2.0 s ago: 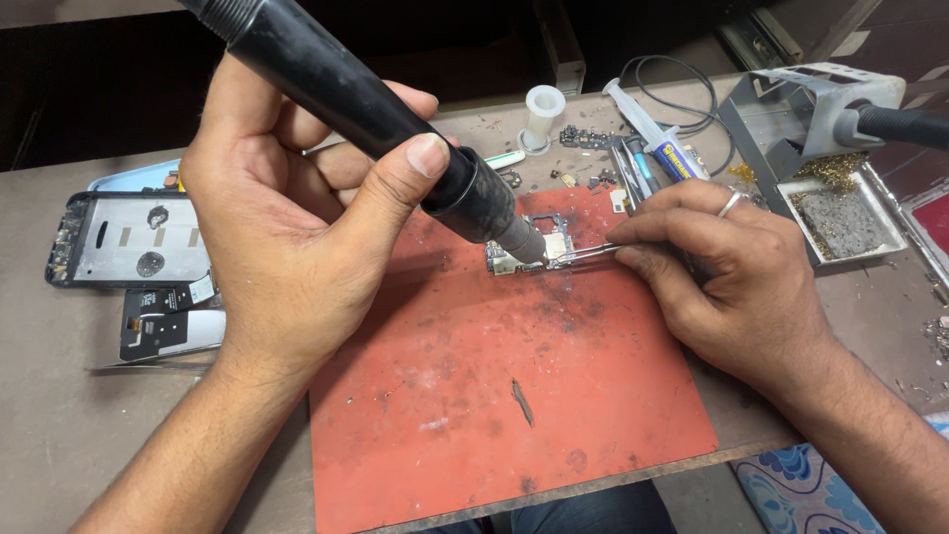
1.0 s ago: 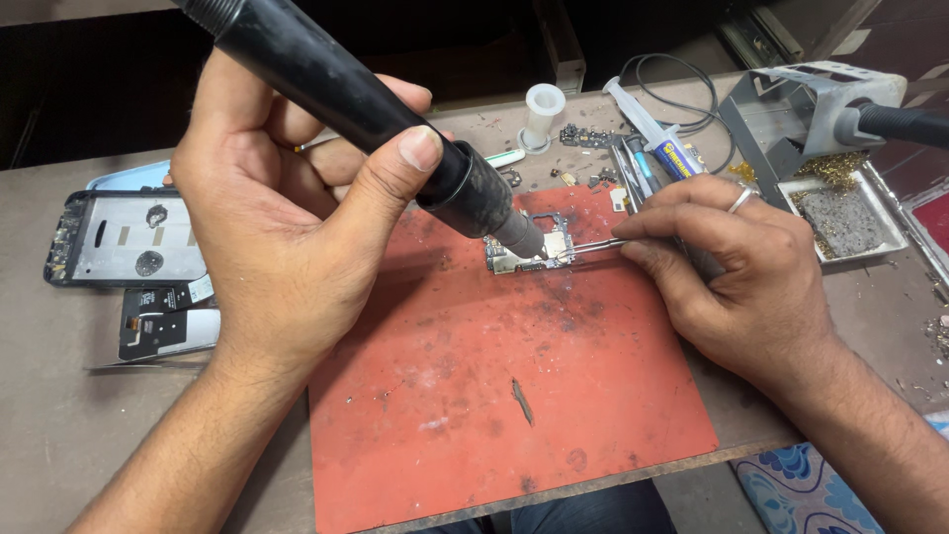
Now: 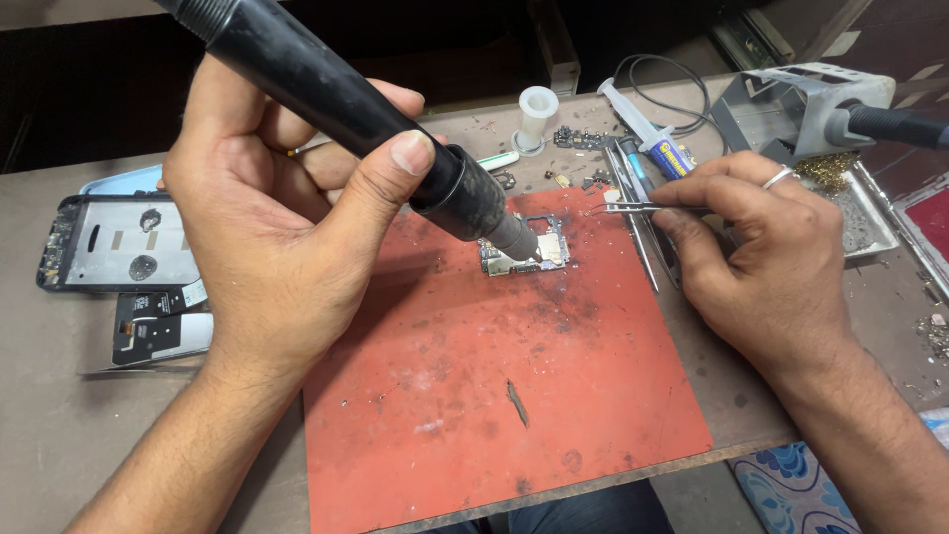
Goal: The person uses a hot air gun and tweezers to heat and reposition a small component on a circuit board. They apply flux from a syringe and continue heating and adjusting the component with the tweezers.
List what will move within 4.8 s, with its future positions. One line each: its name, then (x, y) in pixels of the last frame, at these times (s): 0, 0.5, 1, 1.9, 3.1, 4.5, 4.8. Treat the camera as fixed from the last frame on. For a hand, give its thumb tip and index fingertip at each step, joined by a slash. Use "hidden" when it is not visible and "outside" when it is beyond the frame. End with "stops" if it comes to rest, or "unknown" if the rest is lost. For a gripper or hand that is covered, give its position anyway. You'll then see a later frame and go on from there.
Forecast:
metal tweezers: (658, 206) (642, 220) (608, 231) (604, 249) stops
left hand: (414, 138)/(333, 54) (410, 130)/(319, 33) (389, 123)/(312, 47) (409, 135)/(326, 44) (423, 150)/(344, 64) (411, 138)/(328, 51) (422, 138)/(335, 44)
right hand: (669, 212)/(662, 200) (655, 221)/(652, 209) (621, 236)/(617, 221) (618, 250)/(615, 244) stops

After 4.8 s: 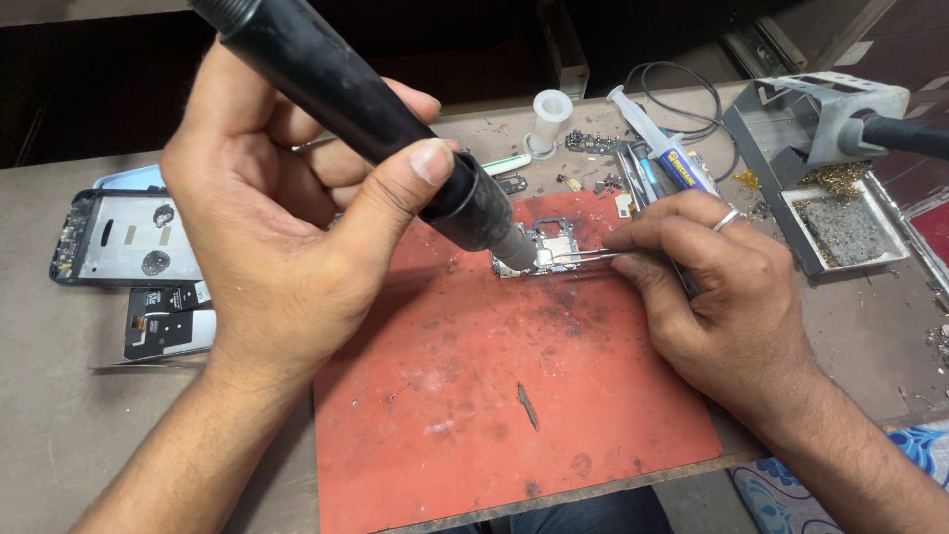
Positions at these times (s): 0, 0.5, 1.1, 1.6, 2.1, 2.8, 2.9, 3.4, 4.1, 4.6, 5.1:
black hot air gun: (380, 123) (350, 109) (373, 118) (374, 122) (381, 127) (378, 126) (368, 120) (361, 115) (369, 122) stops
left hand: (434, 139)/(349, 43) (409, 126)/(319, 42) (428, 131)/(340, 34) (423, 140)/(344, 57) (434, 143)/(352, 54) (426, 142)/(345, 45) (422, 132)/(338, 36) (413, 136)/(331, 47) (424, 135)/(341, 43) (420, 144)/(341, 60) (427, 144)/(344, 50)

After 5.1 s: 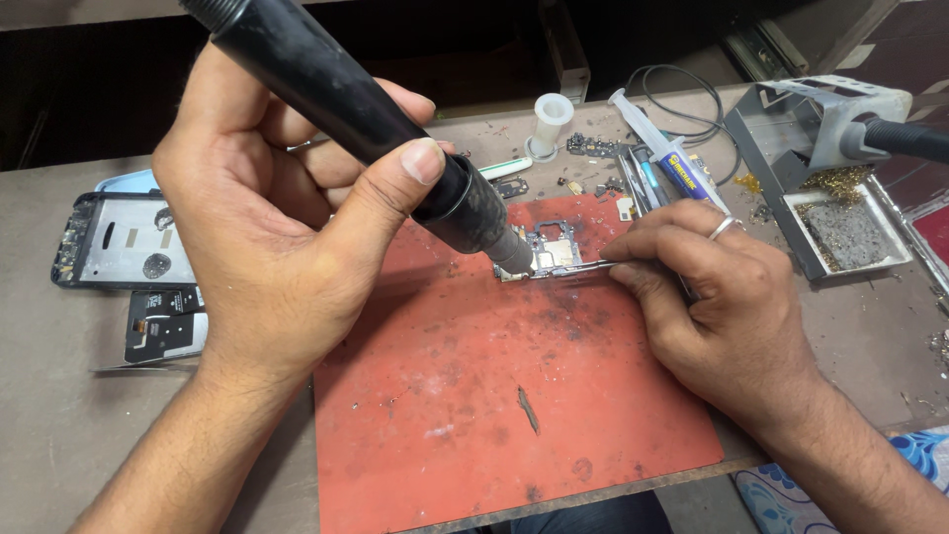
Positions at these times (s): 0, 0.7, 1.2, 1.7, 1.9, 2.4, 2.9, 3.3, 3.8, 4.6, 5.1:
left hand: (426, 146)/(343, 52) (424, 140)/(340, 52) (433, 151)/(357, 80) (420, 147)/(338, 64) (433, 149)/(357, 75) (429, 152)/(354, 69) (430, 156)/(357, 80) (431, 153)/(359, 74) (429, 153)/(351, 67) (430, 155)/(357, 79) (424, 148)/(343, 59)

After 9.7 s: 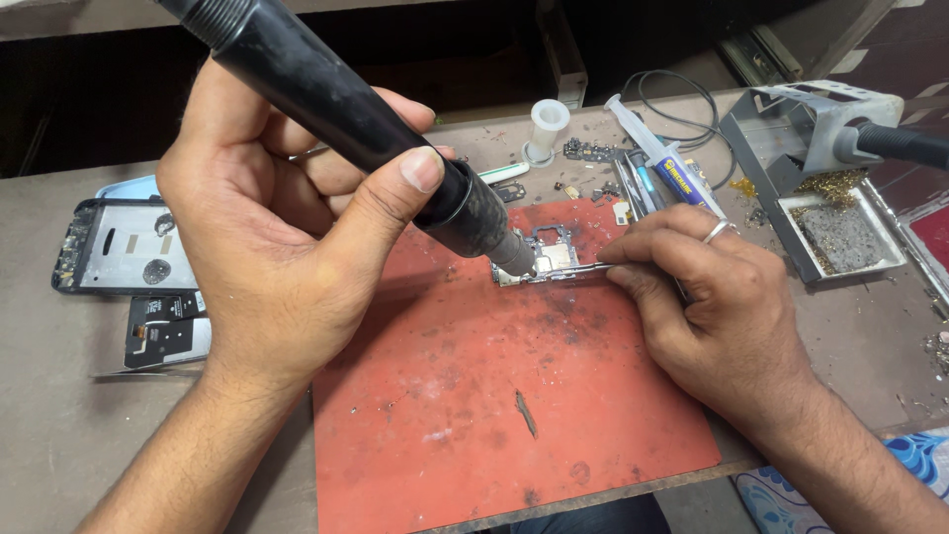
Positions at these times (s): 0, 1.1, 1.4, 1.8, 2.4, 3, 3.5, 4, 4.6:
left hand: (422, 151)/(344, 69) (411, 148)/(329, 67) (409, 147)/(332, 66) (410, 147)/(327, 64) (416, 150)/(336, 68) (415, 146)/(334, 65) (411, 146)/(329, 58) (413, 147)/(327, 58) (424, 157)/(346, 76)

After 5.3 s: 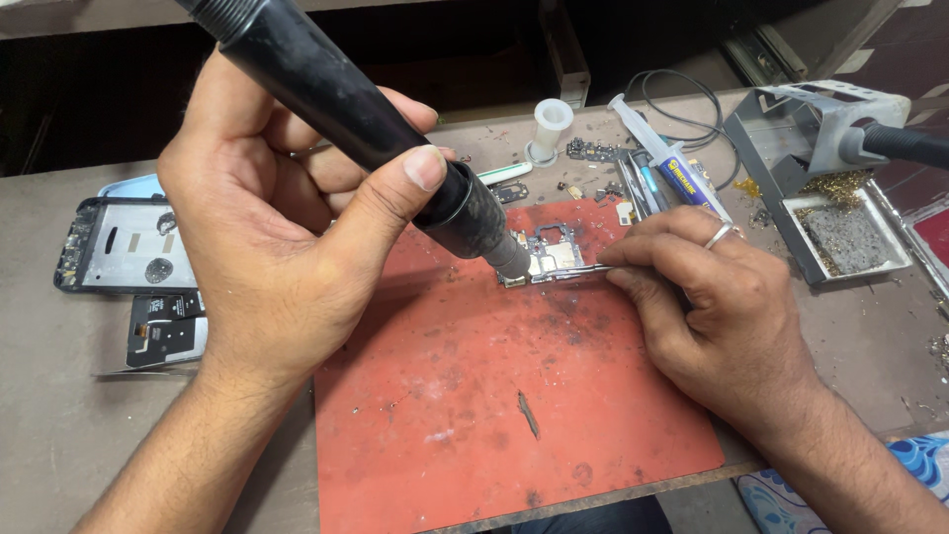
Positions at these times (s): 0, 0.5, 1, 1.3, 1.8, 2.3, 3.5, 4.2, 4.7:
black hot air gun: (374, 131) (346, 116) (356, 120) (357, 119) (358, 120) (356, 122) (305, 98) (305, 116) (295, 111)
metal tweezers: (607, 268) (605, 275) (607, 274) (613, 274) (620, 273) (600, 278) (618, 253) (576, 249) (567, 260)
left hand: (425, 152)/(350, 66) (398, 133)/(315, 50) (406, 137)/(322, 40) (406, 137)/(323, 49) (408, 137)/(325, 52) (407, 137)/(323, 49) (349, 102)/(274, 63) (342, 121)/(289, 79) (328, 114)/(278, 71)
right hand: (621, 270)/(614, 259) (619, 277)/(614, 265) (624, 274)/(619, 265) (628, 273)/(624, 265) (634, 269)/(631, 264) (614, 281)/(613, 276) (627, 256)/(629, 250) (593, 255)/(583, 240) (584, 264)/(577, 257)

